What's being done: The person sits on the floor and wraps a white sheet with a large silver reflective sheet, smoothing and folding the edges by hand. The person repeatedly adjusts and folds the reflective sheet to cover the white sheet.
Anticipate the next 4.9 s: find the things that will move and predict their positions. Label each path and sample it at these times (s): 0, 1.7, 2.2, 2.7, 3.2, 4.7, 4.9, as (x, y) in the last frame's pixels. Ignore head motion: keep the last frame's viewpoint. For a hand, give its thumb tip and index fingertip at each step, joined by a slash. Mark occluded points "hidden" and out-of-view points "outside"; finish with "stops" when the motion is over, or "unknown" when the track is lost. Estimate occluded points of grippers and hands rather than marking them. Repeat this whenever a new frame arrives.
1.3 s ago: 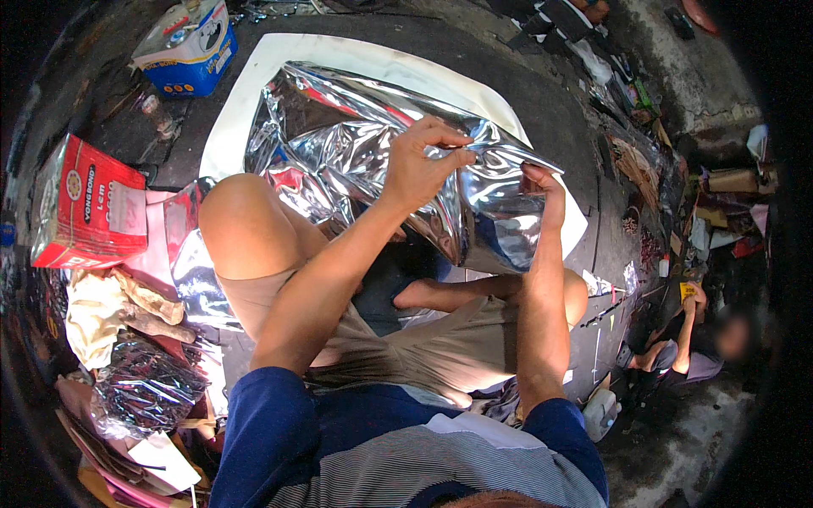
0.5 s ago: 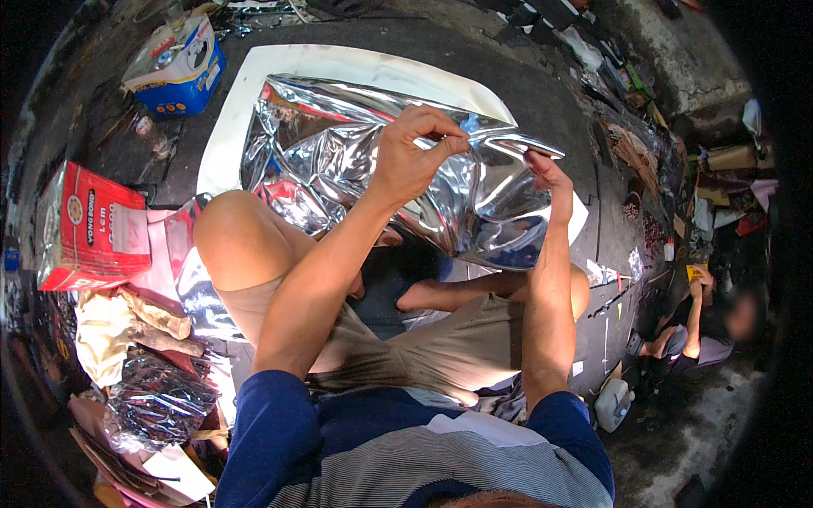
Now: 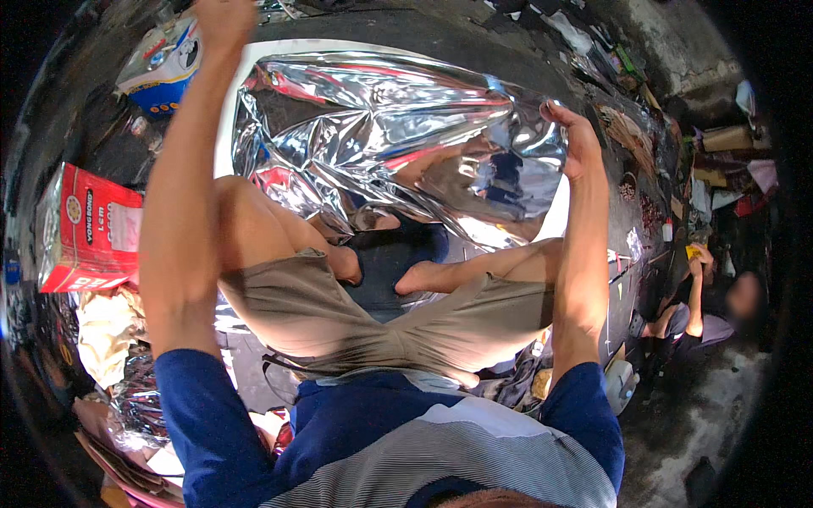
large silver reflective sheet with white backing: (394, 140) (369, 152) (379, 150) (377, 149) (372, 149) (368, 146) (356, 147)
left hand: outside (441, 158)/(436, 142) (456, 164)/(450, 146) (452, 149)/(448, 145) (442, 143)/(445, 148) (443, 145)/(440, 143) (403, 118)/(407, 116)
right hand: (550, 102)/(541, 107) (494, 119)/(478, 119) (478, 161)/(479, 158) (470, 157)/(473, 139) (467, 158)/(469, 142) (472, 152)/(473, 134) (477, 148)/(477, 136)

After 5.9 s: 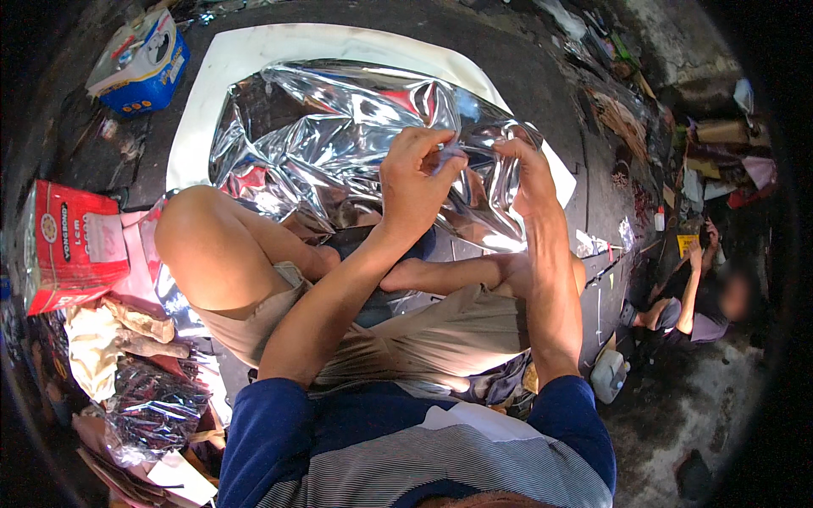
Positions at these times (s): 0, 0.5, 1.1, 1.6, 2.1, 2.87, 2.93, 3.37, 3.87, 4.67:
large silver reflective sheet with white backing: (362, 142) (363, 145) (389, 144) (385, 149) (412, 114) (456, 140) (398, 128) (441, 35) outside (463, 126)
left hand: (463, 161)/(453, 136) (455, 147)/(453, 140) (364, 92)/(366, 96) (349, 91)/(354, 113) (374, 179)/(357, 106) unknown
right hand: (500, 144)/(495, 131) (491, 142)/(487, 137) (500, 141)/(500, 142) (507, 156)/(511, 151) (398, 265)/(376, 236) (581, 227)/(589, 233) (559, 206)/(555, 213) (633, 129)/(636, 133) (744, 168)/(744, 173) (560, 158)/(571, 165)

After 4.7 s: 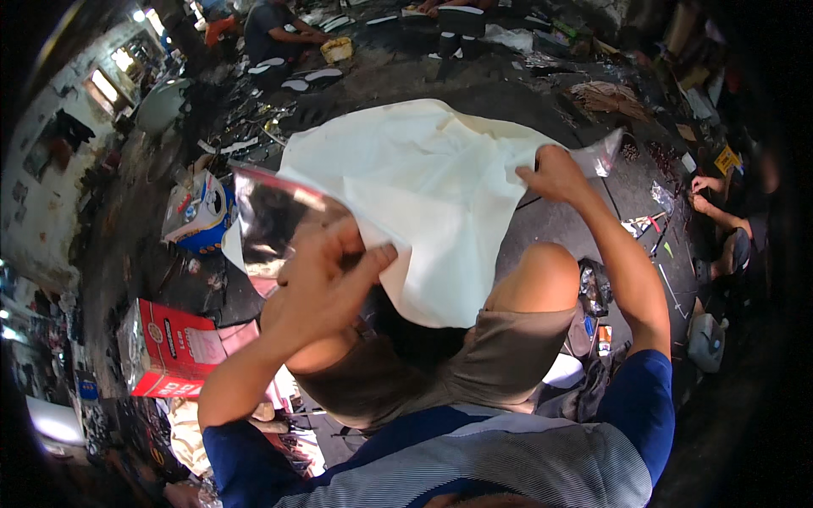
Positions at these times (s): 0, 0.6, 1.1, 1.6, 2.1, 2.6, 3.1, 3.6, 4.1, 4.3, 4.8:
large silver reflective sheet with white backing: (413, 197) (393, 210) (395, 220) (268, 219) (352, 228) (382, 225) (379, 209) (387, 192) (366, 191) (354, 180) (340, 194)
left hand: (386, 249)/(392, 236) (151, 325)/(134, 319) (285, 247)/(281, 250) (469, 237)/(457, 216) (319, 253)/(328, 242) (421, 327)/(420, 313) (392, 308)/(385, 293) (375, 273)/(381, 228) (401, 284)/(401, 231) (394, 232)/(384, 226) (350, 223)/(346, 227)
right hand: (522, 174)/(540, 173) (639, 176)/(638, 182) (583, 172)/(601, 173) (320, 174)/(327, 156) (405, 283)/(407, 247) (440, 319)/(445, 320) (420, 302)/(450, 311) (435, 267)/(445, 270) (426, 242)/(433, 249) (425, 208)/(445, 194) (430, 186)/(434, 185)

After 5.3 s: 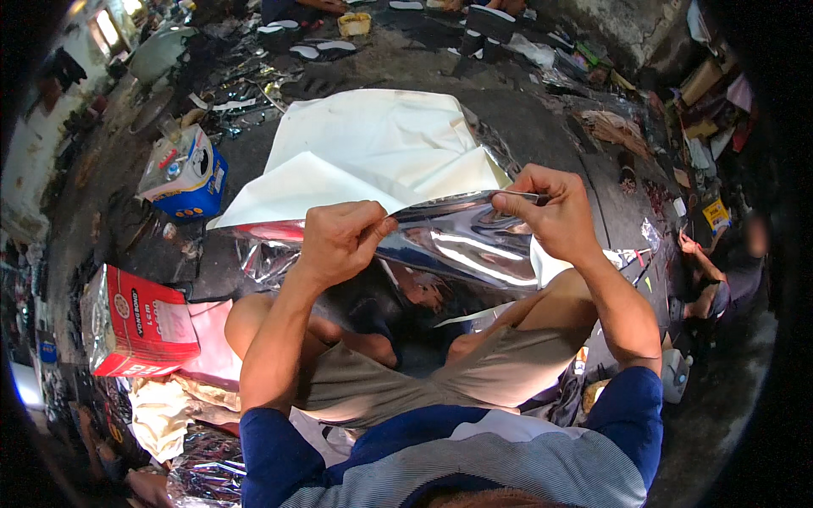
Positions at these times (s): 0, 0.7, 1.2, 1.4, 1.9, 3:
large silver reflective sheet with white backing: (387, 184) (380, 150) (383, 168) (388, 166) (393, 212) (387, 179)
left hand: (388, 222)/(377, 227) (442, 210)/(437, 206) (400, 176)/(393, 188) (393, 172)/(390, 181) (113, 175)/(121, 175) (169, 91)/(154, 106)
right hand: (499, 202)/(510, 205) (454, 217)/(458, 217) (440, 218)/(456, 223) (446, 220)/(457, 225) (573, 292)/(541, 326) (512, 323)/(492, 340)

